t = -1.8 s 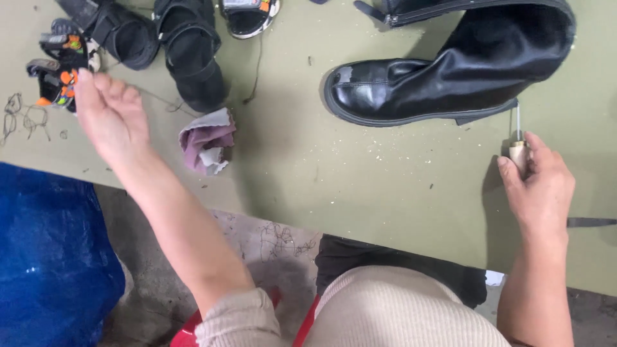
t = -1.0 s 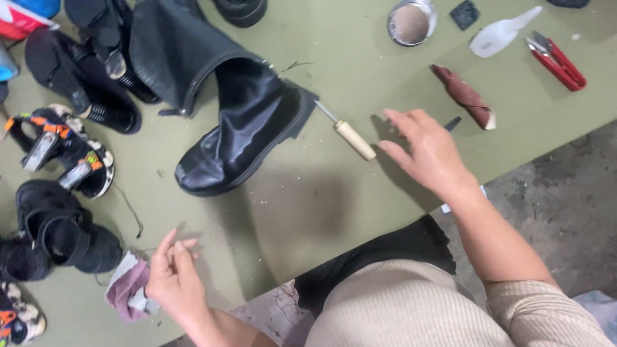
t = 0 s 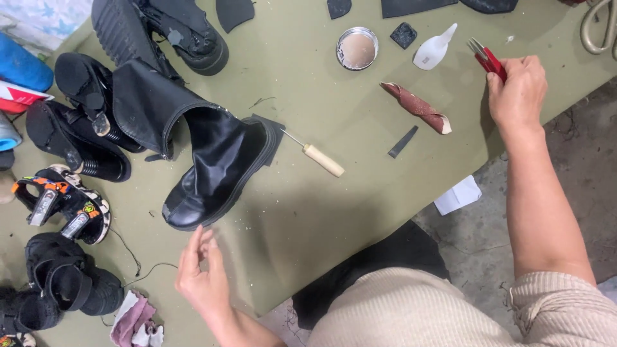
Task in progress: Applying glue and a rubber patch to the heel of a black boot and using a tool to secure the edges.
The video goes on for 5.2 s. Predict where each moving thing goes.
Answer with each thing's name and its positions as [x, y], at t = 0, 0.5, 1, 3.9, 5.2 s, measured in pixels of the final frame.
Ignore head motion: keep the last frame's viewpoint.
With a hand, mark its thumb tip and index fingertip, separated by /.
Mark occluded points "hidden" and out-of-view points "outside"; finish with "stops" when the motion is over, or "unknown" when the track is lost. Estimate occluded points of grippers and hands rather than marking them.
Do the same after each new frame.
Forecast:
tall black leather boot: [207, 143] [207, 143] [207, 143] [213, 153] [220, 147]
red thread snips: [490, 62] [494, 74] [482, 68] [362, 141] hidden
left hand: [209, 244]/[201, 229] [205, 244]/[200, 228] [213, 210]/[189, 198] [216, 175]/[209, 168] [216, 181]/[204, 147]
right hand: [494, 74]/[499, 66] [506, 81]/[500, 73] [474, 76]/[488, 73] [338, 107]/[343, 77] [308, 163]/[304, 144]

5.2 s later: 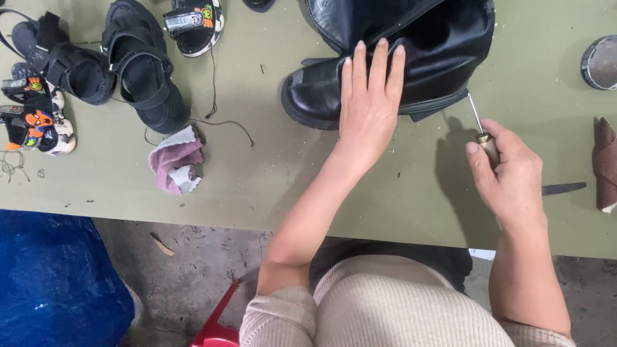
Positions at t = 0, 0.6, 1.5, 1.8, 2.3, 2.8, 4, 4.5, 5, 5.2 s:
tall black leather boot: [405, 63] [413, 62] [414, 62] [415, 62] [414, 66] [415, 64] [409, 71] [402, 73] [414, 66] [421, 69]
awl with wooden handle: [486, 143] [474, 137] [483, 128] [484, 115] [479, 107] [477, 108] [489, 122] [486, 50] [510, 60] [518, 64]
left hand: [363, 93]/[398, 49] [367, 104]/[414, 49] [376, 98]/[413, 51] [381, 104]/[413, 52] [392, 117]/[411, 54] [397, 90]/[402, 77] [387, 88]/[385, 45] [372, 97]/[389, 59] [337, 102]/[340, 71] [306, 93]/[295, 69]
right hand: [475, 147]/[483, 125] [475, 142]/[487, 95] [480, 108]/[477, 87] [468, 103]/[471, 83] [454, 95]/[461, 98] [454, 95]/[466, 97] [460, 116]/[472, 92] [434, 65]/[491, 21] outside/[517, 36] outside

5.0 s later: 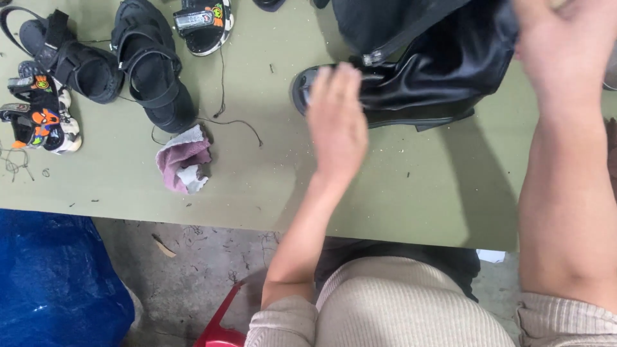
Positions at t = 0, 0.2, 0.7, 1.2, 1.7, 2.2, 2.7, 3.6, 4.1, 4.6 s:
tall black leather boot: [424, 66] [433, 68] [430, 66] [437, 66] [434, 69] [446, 72] [439, 72] [441, 72] [437, 66] [439, 67]
awl with wooden handle: [525, 59] [535, 64] [564, 16] [564, 35] [565, 53] [586, 49] [581, 39] [497, 150] [484, 155] [484, 153]
left hand: [348, 101]/[352, 70] [316, 92]/[305, 68] [314, 102]/[316, 88] [314, 99]/[316, 90] [358, 107]/[361, 92] [431, 113]/[435, 89] [424, 113]/[435, 86] [431, 124]/[448, 62] [437, 111]/[451, 36] [440, 102]/[453, 36]
right hand: outside/[530, 36] outside [528, 11]/[552, 6] outside/[572, 20] [556, 15]/[565, 26] outside/[584, 15] [552, 27]/[573, 43] [499, 154]/[485, 130] [484, 151]/[467, 135] [487, 140]/[492, 99]

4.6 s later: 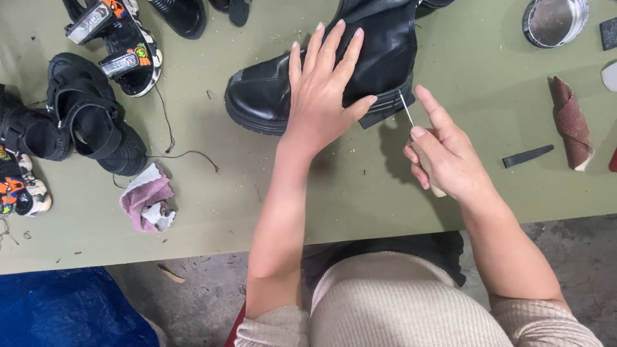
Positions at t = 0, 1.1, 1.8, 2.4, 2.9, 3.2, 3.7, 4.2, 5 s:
awl with wooden handle: [419, 143] [412, 135] [406, 146] [406, 143] [402, 143] [400, 151] [394, 151] [395, 152] [400, 154]
left hand: [372, 97]/[360, 34] [366, 97]/[359, 43] [369, 96]/[359, 40] [369, 96]/[359, 40] [363, 98]/[360, 43] [359, 103]/[359, 53] [353, 115]/[361, 72] [370, 112]/[363, 94] [367, 106]/[365, 98]
right hand: [417, 130]/[418, 86] [409, 131]/[417, 84] [402, 132]/[411, 82] [403, 129]/[412, 80] [398, 127]/[411, 80] [395, 134]/[409, 91] [390, 136]/[412, 92] [386, 150]/[403, 102] [402, 151]/[387, 131]

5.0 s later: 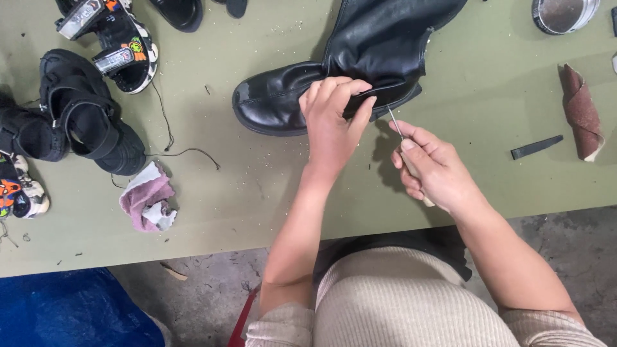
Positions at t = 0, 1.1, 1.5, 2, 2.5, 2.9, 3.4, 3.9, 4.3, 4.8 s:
tall black leather boot: [359, 66] [361, 66] [357, 67] [352, 72] [352, 72] [352, 72] [352, 72] [352, 78] [355, 68] [368, 71]
awl with wooden handle: [406, 147] [406, 133] [396, 132] [402, 132] [422, 141] [473, 134] [476, 146] [471, 149] [465, 134] [459, 108]
piece of black thread: [166, 119] [166, 119] [166, 119] [166, 119] [168, 105] [176, 100] [191, 84] stops
left hand: [372, 98]/[370, 90] [379, 115]/[379, 110] [371, 112]/[375, 105] [176, 121]/[159, 113] [176, 123]/[172, 122] [194, 127]/[188, 120] [237, 132]/[231, 122] [352, 127]/[322, 74] [360, 110]/[342, 52] [365, 118]/[356, 86]
right hand: [408, 144]/[392, 124] [407, 134]/[396, 114] [394, 138]/[394, 112] [398, 142]/[396, 114] [417, 151]/[415, 123] [463, 145]/[471, 113] [468, 160]/[478, 124] [468, 161]/[472, 126] [464, 147]/[470, 114] [455, 118]/[465, 87]

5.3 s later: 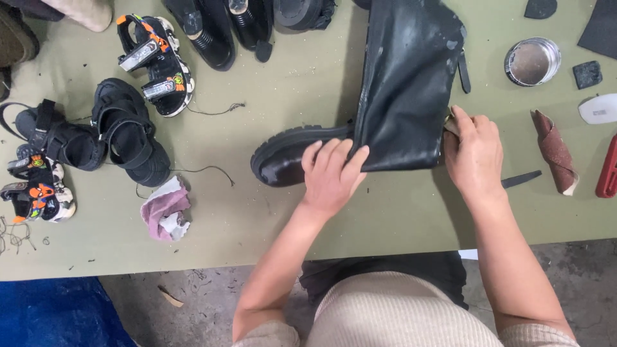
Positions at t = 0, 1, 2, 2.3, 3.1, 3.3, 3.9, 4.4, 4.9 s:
tall black leather boot: [386, 120] [390, 116] [366, 113] [347, 111] [330, 127] [337, 123] [223, 134] [251, 121] [282, 119]
square black rubber patch: hidden hidden hidden hidden hidden hidden [373, 120] [372, 124] outside
left hand: [364, 158]/[365, 148] [360, 152]/[373, 126] [325, 136]/[355, 118] [313, 140]/[326, 124] [311, 156]/[320, 143] [322, 160]/[316, 134] [248, 173]/[187, 168] [263, 168]/[219, 150] [301, 158]/[249, 132]
right hand: [451, 137]/[457, 111] [425, 99]/[439, 66] [427, 102]/[422, 81] [408, 125]/[412, 78] [375, 190]/[398, 98] [400, 175]/[427, 94] [377, 144]/[389, 95] [385, 133]/[386, 93] outside

